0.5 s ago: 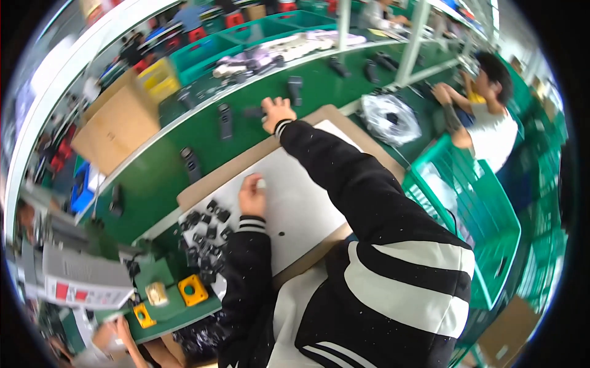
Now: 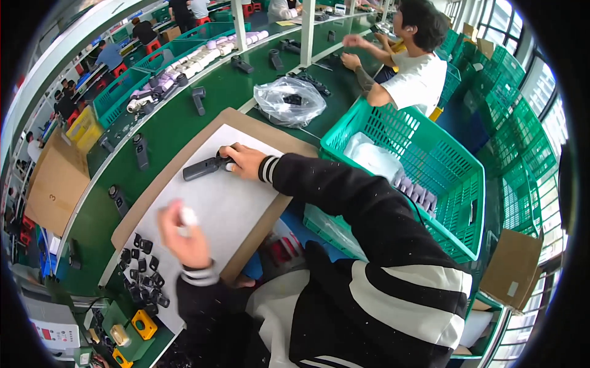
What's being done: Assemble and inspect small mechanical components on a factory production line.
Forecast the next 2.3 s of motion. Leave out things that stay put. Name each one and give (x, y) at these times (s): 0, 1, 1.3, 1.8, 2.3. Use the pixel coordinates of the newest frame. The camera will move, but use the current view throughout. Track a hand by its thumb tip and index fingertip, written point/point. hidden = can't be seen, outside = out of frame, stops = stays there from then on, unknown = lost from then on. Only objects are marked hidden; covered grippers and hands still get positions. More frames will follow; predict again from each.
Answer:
black handheld fan: (207, 167) (238, 182) (238, 182) (238, 182) (228, 180)
clear plastic bag of black parts: (289, 101) (289, 101) (289, 101) (278, 105) (274, 111)
left hand: (207, 220)/(201, 206) (277, 243)/(276, 244) (292, 242)/(291, 240) (304, 239)/(303, 225) (222, 186)/(205, 178)
right hand: (236, 167)/(227, 155) (270, 173)/(251, 145) (270, 186)/(251, 161) (284, 101)/(283, 103) (274, 118)/(271, 120)

